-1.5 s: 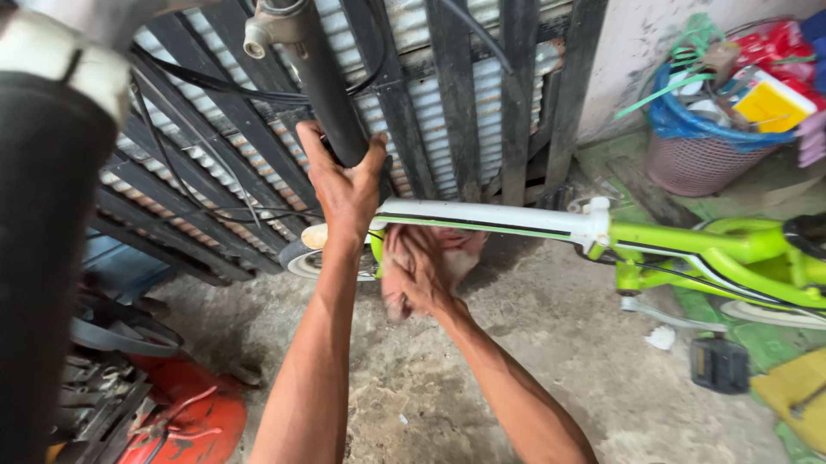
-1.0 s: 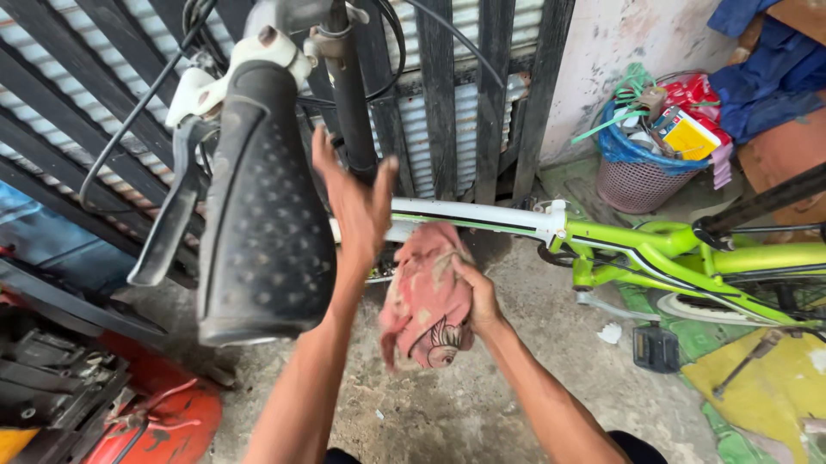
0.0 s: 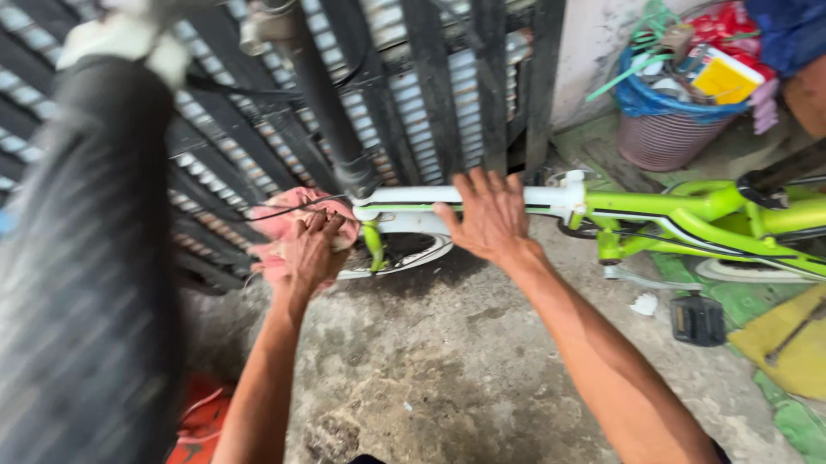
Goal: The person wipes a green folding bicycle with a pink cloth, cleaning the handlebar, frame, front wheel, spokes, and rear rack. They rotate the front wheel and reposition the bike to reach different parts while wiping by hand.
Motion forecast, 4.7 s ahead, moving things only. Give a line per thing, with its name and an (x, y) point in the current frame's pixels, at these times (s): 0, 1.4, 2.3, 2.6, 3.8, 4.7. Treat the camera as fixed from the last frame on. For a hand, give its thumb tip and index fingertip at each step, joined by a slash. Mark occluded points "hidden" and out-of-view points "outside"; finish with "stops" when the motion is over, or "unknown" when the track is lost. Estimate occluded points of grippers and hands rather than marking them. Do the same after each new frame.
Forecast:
pink cloth: (294, 229) (389, 265) (383, 268) (370, 275) (604, 314) (609, 268)
green and white folding bicycle: (596, 206) (582, 202) (578, 196) (581, 197) (612, 216) (595, 204)
left hand: (353, 244)/(347, 207) (375, 235)/(365, 237) (393, 236)/(364, 216) (389, 268)/(374, 253) (530, 199)/(503, 203) (525, 164)/(502, 185)
right hand: (435, 205)/(458, 174) (430, 204)/(454, 181) (429, 197)/(452, 182) (430, 200)/(455, 186) (624, 288)/(636, 272) (603, 245)/(638, 225)

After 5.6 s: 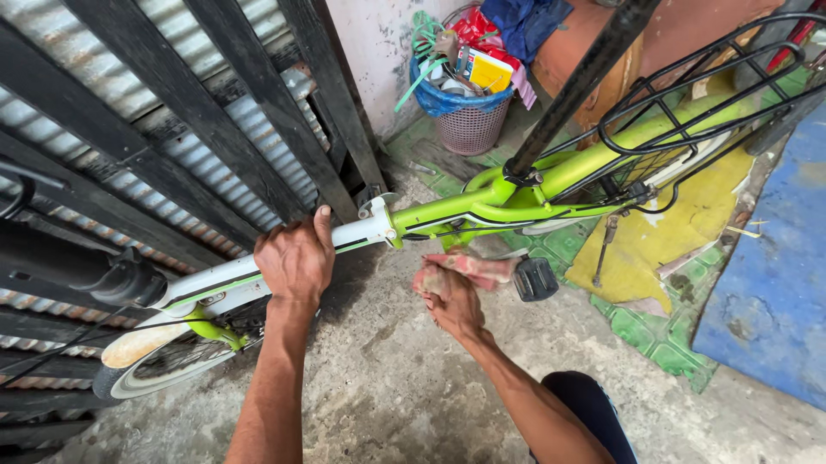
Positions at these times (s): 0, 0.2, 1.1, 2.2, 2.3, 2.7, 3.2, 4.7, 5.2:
pink cloth: (460, 273) (482, 275) (480, 264) (418, 261) (418, 261) (492, 260) (476, 258) (386, 274) (389, 363)
green and white folding bicycle: (408, 220) (408, 221) (405, 221) (407, 218) (406, 219) (406, 222) (408, 223) (403, 227) (407, 241)
left hand: (325, 208)/(314, 232) (325, 207)/(314, 231) (322, 209)/(316, 234) (325, 206)/(317, 230) (325, 206)/(317, 230) (323, 209)/(315, 234) (324, 208)/(316, 236) (325, 214)/(319, 235) (337, 239)/(320, 216)
right hand: (422, 293)/(425, 264) (479, 254)/(494, 243) (497, 212)/(470, 218) (437, 235)/(439, 216) (440, 242)/(439, 219) (536, 241)/(522, 222) (490, 223)/(495, 216) (381, 246)/(396, 220) (408, 316)/(393, 307)

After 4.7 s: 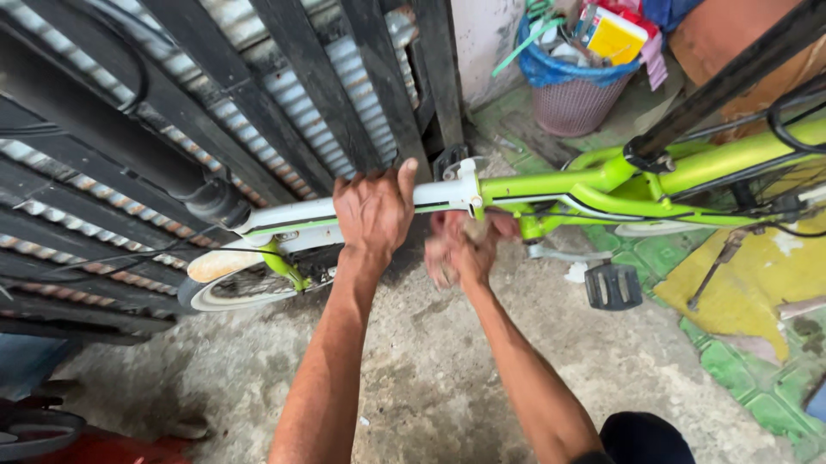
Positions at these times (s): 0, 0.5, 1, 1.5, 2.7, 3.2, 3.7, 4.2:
pink cloth: (460, 242) (446, 337) (587, 232) (577, 254) hidden hidden hidden hidden
green and white folding bicycle: (493, 191) (498, 205) (486, 215) (488, 225) outside hidden hidden hidden
left hand: (411, 162)/(398, 185) (421, 189)/(405, 163) (426, 226)/(394, 190) (405, 256)/(369, 185) unknown
right hand: (459, 211)/(481, 185) (477, 291)/(460, 278) (497, 235)/(532, 184) (561, 224)/(576, 195) unknown

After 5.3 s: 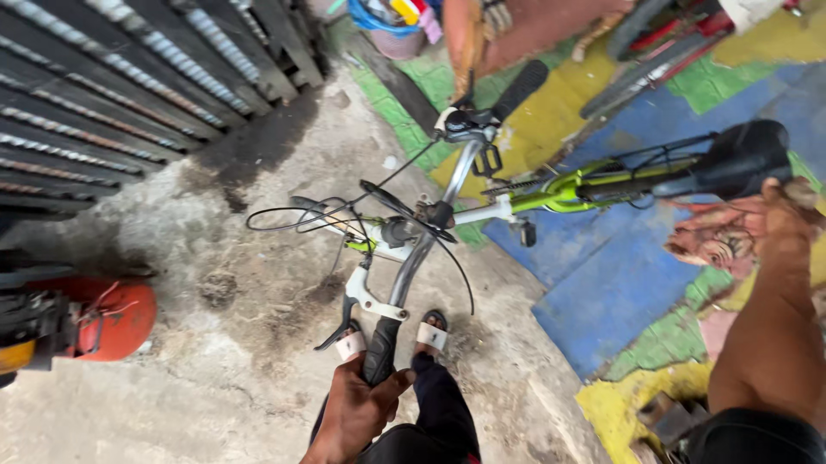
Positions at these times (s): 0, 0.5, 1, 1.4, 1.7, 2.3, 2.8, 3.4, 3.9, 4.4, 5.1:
pink cloth: (716, 236) (629, 310) (465, 454) (362, 446) (342, 441) (269, 373) (291, 319) (301, 276) (303, 262) (301, 247) (298, 249)
green and white folding bicycle: (519, 204) (540, 238) (473, 332) (473, 326) (460, 326) (519, 241) (519, 241) (519, 241) (519, 241) (382, 268) (381, 267)
left hand: (407, 375)/(393, 385) (449, 436)/(436, 444) outside outside outside (242, 403)/(251, 400) (273, 303)/(273, 301) (297, 264)/(300, 261) (284, 238)/(281, 222) (286, 231)/(291, 218) (281, 225)/(291, 218)
right hand: (770, 167)/(782, 176) (664, 274)/(669, 277) (474, 443)/(480, 434) (405, 443)/(393, 423) (371, 427)/(354, 407) (308, 377)/(302, 356) (324, 316)/(318, 301) (318, 272)/(318, 261) (313, 262)/(319, 259) (291, 234)/(295, 237) (280, 238)/(283, 235)

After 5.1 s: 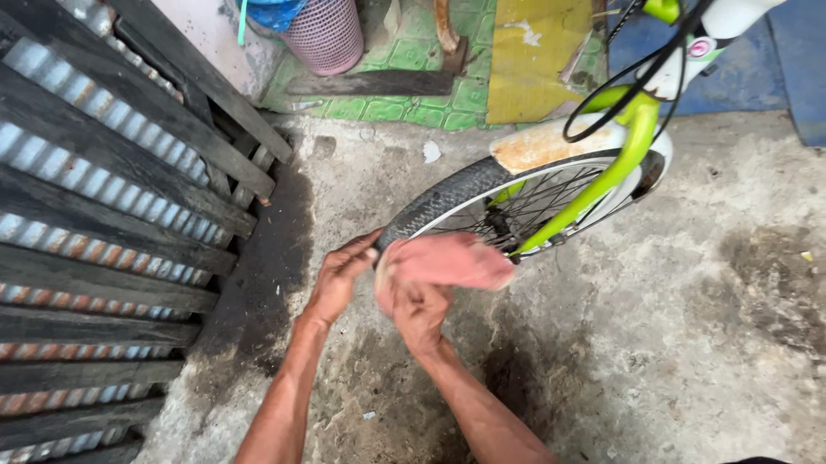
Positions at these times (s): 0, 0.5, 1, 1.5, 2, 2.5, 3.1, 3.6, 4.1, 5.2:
pink cloth: (441, 266) (462, 244) (453, 251) (460, 259) (450, 265) (481, 306) (450, 344) (423, 326) (446, 322) (583, 256)
left hand: (376, 252)/(383, 231) (364, 246)/(386, 238) (367, 241)/(390, 235) (396, 260)/(387, 239) (394, 258)/(386, 239) (398, 259)/(389, 240) (399, 259)/(387, 239) (400, 261)/(388, 243) (398, 260)/(387, 239) (417, 272)/(405, 253)
right hand: (393, 271)/(393, 263) (417, 258)/(419, 249) (414, 268)/(417, 254) (431, 243)/(445, 234) (411, 243)/(423, 237) (513, 260)/(516, 237) (462, 284)/(465, 260) (421, 279)/(420, 265) (475, 281)/(474, 262) (596, 193)/(620, 185)

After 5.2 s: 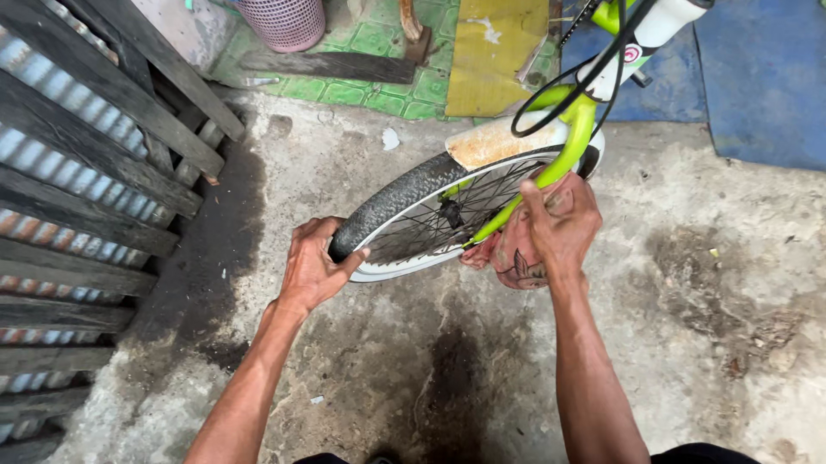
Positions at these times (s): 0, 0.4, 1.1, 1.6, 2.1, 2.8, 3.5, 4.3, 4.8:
pink cloth: (519, 245) (440, 234) (389, 268) (389, 269) (390, 276) (389, 290) (393, 296) (344, 327) (425, 256)
right hand: (533, 186)/(554, 180) (415, 229)/(416, 216) (368, 242)/(366, 251) (406, 224)/(406, 226) (401, 235)/(421, 210) (421, 240)/(433, 231) (384, 258)/(382, 253) (350, 267)/(339, 255) (463, 213)/(461, 193)

